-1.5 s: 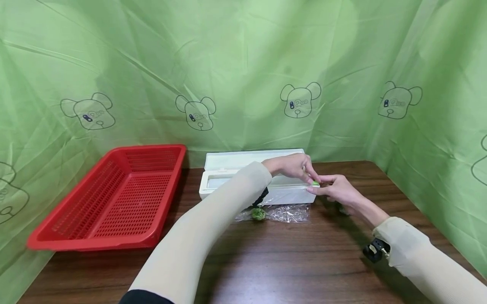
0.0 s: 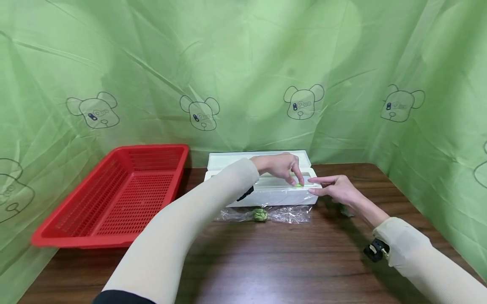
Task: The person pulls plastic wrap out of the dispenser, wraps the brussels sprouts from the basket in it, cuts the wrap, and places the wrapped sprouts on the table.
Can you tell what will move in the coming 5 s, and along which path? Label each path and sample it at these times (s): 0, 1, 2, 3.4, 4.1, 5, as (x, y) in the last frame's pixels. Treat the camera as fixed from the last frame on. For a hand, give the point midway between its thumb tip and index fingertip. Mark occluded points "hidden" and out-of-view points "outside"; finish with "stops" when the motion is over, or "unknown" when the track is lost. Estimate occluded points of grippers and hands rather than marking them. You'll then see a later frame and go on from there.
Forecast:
green slide cutter: (299, 186) (278, 186) (253, 187) (218, 189) (212, 190) (208, 188)
left hand: (300, 187) (278, 188) (252, 188) (215, 190) (209, 190) (201, 181)

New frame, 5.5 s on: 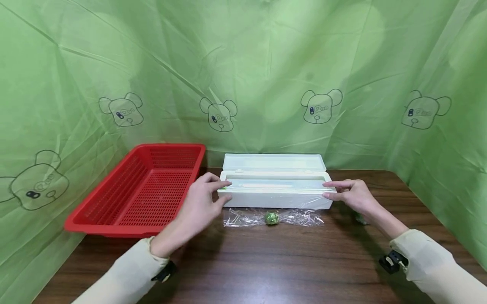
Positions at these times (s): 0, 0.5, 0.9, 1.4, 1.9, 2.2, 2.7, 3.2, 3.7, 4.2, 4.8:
left hand: (230, 192) (229, 193) (230, 192) (229, 195) (227, 201) (227, 206) (227, 209) (226, 210) (225, 213) (227, 215) (227, 219)
right hand: (324, 190) (324, 191) (324, 192) (325, 193) (328, 198) (329, 202) (329, 206) (327, 208) (325, 211) (323, 213) (319, 219)

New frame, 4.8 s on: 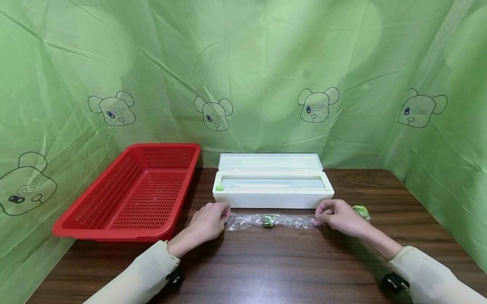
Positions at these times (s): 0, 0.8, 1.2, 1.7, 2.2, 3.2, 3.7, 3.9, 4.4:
brussels sprout: (268, 221) (268, 220) (269, 220) (269, 221) (267, 235) (268, 241) stops
sheet of clear plastic wrap: (272, 221) (272, 220) (270, 220) (270, 221) (268, 235) (272, 246) (275, 250) stops
left hand: (223, 221) (245, 214) (260, 222) (262, 224) (259, 231) (263, 243) (265, 242) (266, 247) (270, 257)
right hand: (317, 219) (297, 216) (278, 223) (274, 226) (276, 246) (276, 257) (278, 252) (289, 254) (292, 268)

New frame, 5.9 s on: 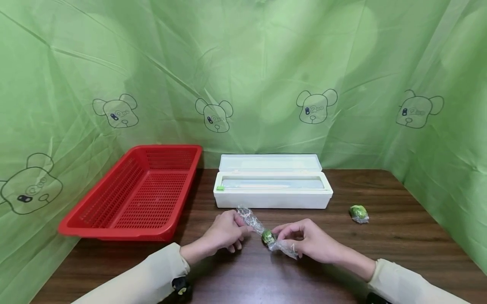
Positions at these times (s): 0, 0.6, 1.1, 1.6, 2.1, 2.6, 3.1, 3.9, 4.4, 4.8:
sheet of clear plastic wrap: (269, 239) (270, 239) (271, 240) (274, 239) (275, 238) (274, 235) (274, 235) (271, 231) (272, 228) (271, 235)
left hand: (248, 233) (256, 226) (256, 225) (264, 228) (269, 227) (274, 247) (273, 244) (268, 240) stops
right hand: (279, 247) (279, 246) (278, 246) (278, 244) (278, 244) (276, 242) (275, 239) (269, 232) (269, 228) (271, 245)

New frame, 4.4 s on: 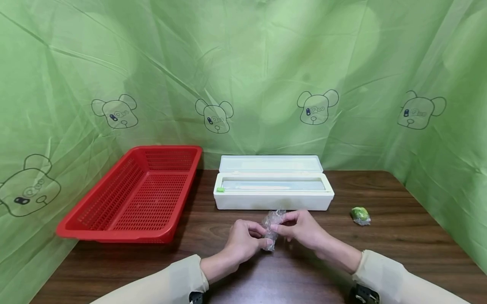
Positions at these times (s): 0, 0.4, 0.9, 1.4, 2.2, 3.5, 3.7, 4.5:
sheet of clear plastic wrap: (272, 230) (272, 237) (270, 236) (270, 236) (269, 237) stops
right hand: (270, 230) (272, 248) (269, 246) (271, 246) (270, 236) (271, 245) (268, 246) (267, 241)

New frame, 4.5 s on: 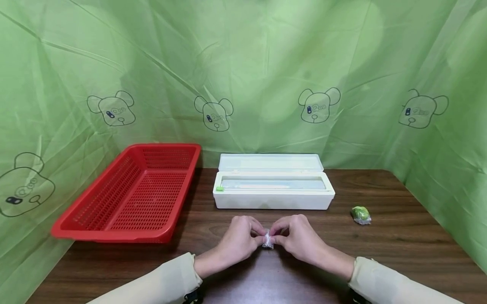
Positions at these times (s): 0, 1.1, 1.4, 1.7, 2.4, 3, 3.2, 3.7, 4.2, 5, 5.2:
left hand: (268, 239) (265, 239) (265, 236) (265, 240) (265, 239) (266, 240) (268, 243) (268, 245) (268, 248) stops

